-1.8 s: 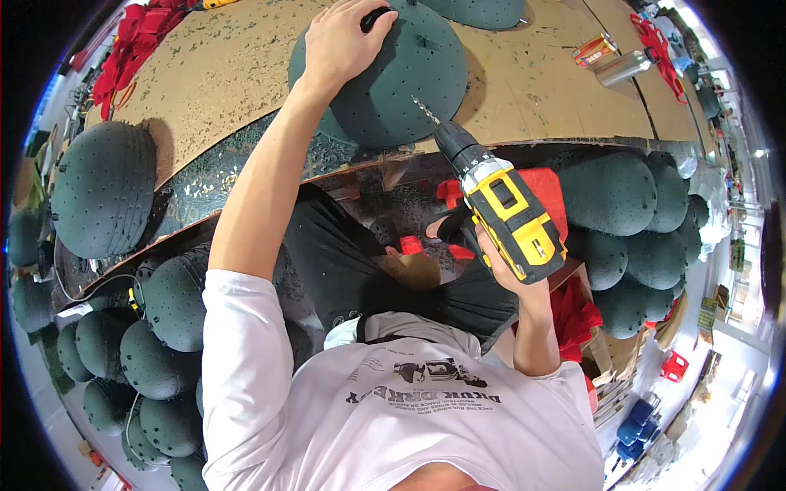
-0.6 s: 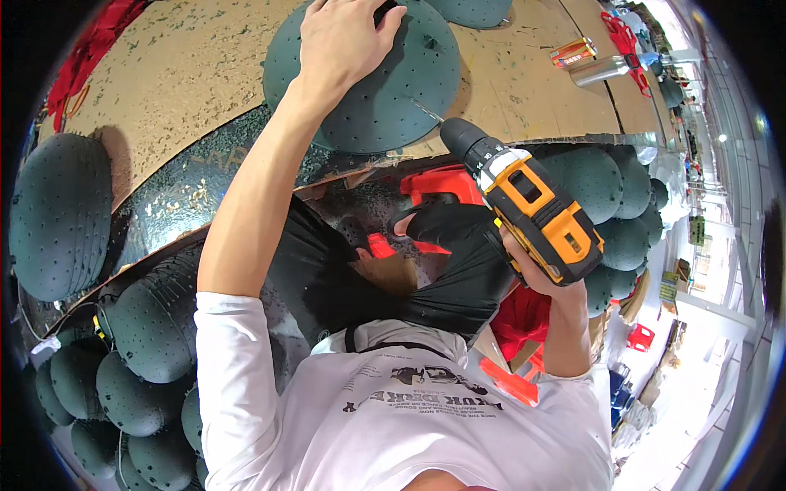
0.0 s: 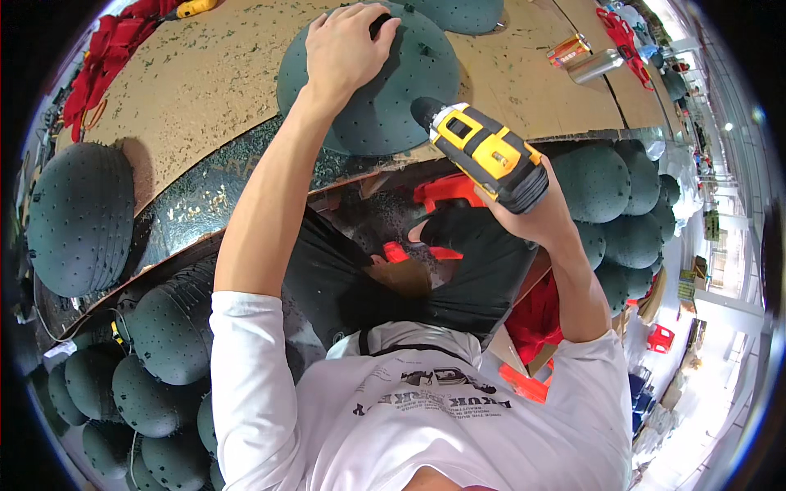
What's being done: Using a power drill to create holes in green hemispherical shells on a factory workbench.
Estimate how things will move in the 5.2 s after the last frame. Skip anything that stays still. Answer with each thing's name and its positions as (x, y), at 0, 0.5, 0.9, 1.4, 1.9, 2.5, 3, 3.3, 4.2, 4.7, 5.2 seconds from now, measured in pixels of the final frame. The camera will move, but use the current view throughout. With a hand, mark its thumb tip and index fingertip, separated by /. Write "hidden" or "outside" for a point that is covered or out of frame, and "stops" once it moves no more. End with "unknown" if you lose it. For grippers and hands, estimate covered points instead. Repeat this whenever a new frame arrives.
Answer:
yellow and black cordless drill: (485, 150) (556, 218) (541, 261) (512, 262) (513, 205) (516, 186) (518, 177) (528, 174) (512, 136) (543, 228) (460, 228)
green perforated hemispherical shell: (375, 79) (384, 79) (384, 73) (383, 69) (382, 74) (382, 75) (381, 77) (380, 81) (381, 78) (394, 81) (394, 80)
left hand: (393, 18)/(384, 7) (398, 20)/(384, 4) (393, 4)/outside (383, 5)/outside (385, 16)/(378, 4) (393, 15)/(384, 9) stops
right hand: (482, 190)/(489, 149) (529, 257)/(549, 224) (517, 280)/(523, 269) (487, 284)/(491, 273) (484, 238)/(488, 223) (490, 218)/(493, 204) (495, 211)/(496, 197) (503, 210)/(505, 193) (493, 175)/(495, 141) (509, 250)/(513, 233) (439, 249)/(447, 226)

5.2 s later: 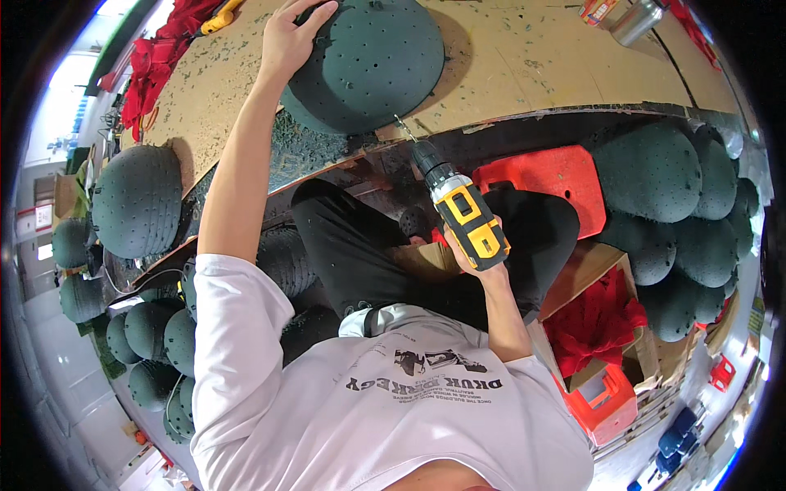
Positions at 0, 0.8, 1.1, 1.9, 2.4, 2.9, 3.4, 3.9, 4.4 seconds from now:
yellow and black cordless drill: (464, 211) (462, 209) (465, 208) (442, 179) (447, 178) (492, 249) (489, 259) (471, 248) (467, 225)
green perforated hemispherical shell: (365, 63) (365, 62) (366, 61) (363, 56) (361, 55) (361, 53) (339, 47) (356, 61) (367, 65)
left hand: (331, 2)/outside (332, 3)/outside (333, 4)/(329, 1) (332, 2)/outside outside outside outside (331, 3)/outside (350, 12)/(346, 1)
right hand: (442, 233)/(447, 208) (442, 228)/(446, 205) (443, 225)/(445, 204) (426, 187)/(433, 174) (432, 192)/(435, 175) (468, 251)/(470, 239) (465, 265)/(469, 250) (449, 260)/(447, 251) (448, 242)/(447, 226)

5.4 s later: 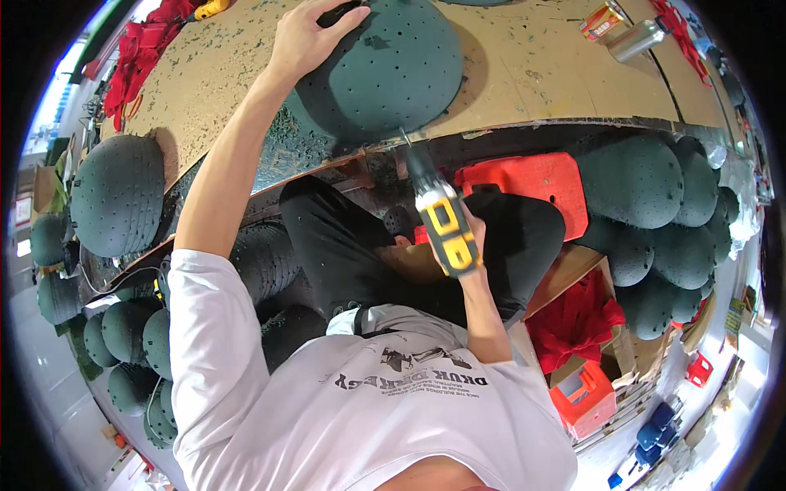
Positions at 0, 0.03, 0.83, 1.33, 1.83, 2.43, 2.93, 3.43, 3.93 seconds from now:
yellow and black cordless drill: (442, 216) (435, 209) (476, 252) (492, 199) (507, 192) (459, 117) (498, 146) (511, 263) (501, 266)
green perforated hemispherical shell: (379, 66) (379, 68) (374, 64) (367, 64) (361, 66) (365, 64) (373, 61) (372, 60) (373, 53)
left hand: (359, 9)/outside (360, 10)/outside (356, 6)/outside (359, 10)/outside (357, 9)/outside (366, 10)/outside (369, 8)/outside outside outside
right hand: (419, 231)/(435, 208) (418, 227)/(434, 205) (446, 255)/(456, 240) (463, 231)/(458, 222) (491, 228)/(481, 222) (437, 156)/(449, 121) (476, 202)/(500, 162) (489, 287)/(486, 284) (470, 289)/(477, 275)

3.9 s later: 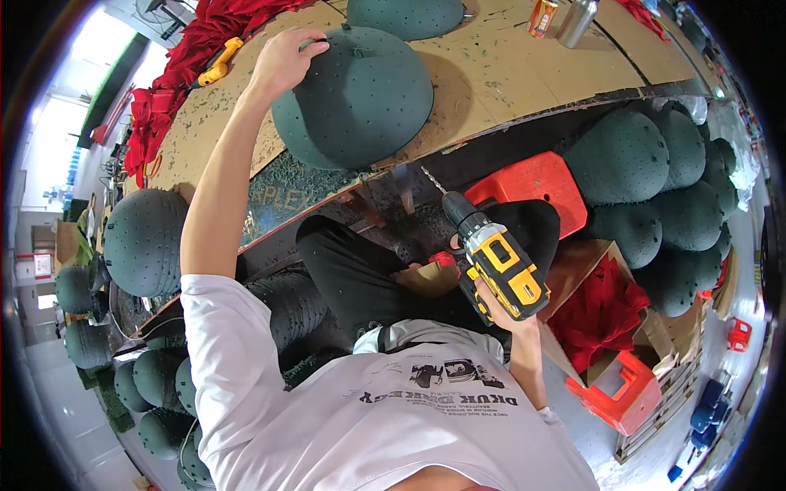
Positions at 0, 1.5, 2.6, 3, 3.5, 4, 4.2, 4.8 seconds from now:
yellow and black cordless drill: (499, 259) (443, 177) (497, 251) (467, 247) (458, 240) (456, 245) (452, 248) (435, 217)
green perforated hemispherical shell: (354, 97) (356, 113) (363, 110) stops
left hand: (326, 43)/(320, 36) (347, 58)/(343, 50) (342, 54)/(339, 47) stops
right hand: (475, 286)/(478, 271) (429, 221)/(428, 172) (476, 275)/(473, 265) (451, 264)/(448, 252) (440, 259)/(438, 236) (439, 251)/(437, 234) (431, 252)/(433, 233) (416, 238)/(424, 215)

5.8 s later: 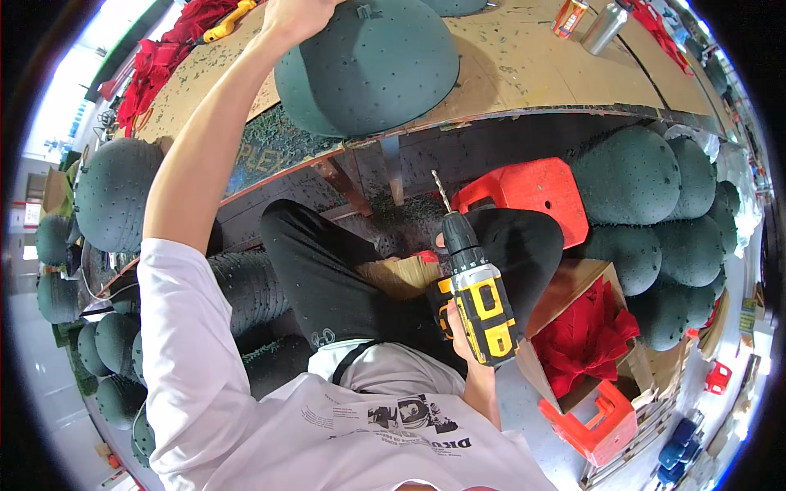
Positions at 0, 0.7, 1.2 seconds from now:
yellow and black cordless drill: (479, 296) (466, 262) (449, 227)
green perforated hemispherical shell: (367, 65) (355, 70) (354, 74)
left hand: outside (339, 6)/(336, 2) (341, 8)/(340, 4)
right hand: (447, 308)/(452, 299) (439, 279)/(446, 266) (424, 245)/(426, 223)

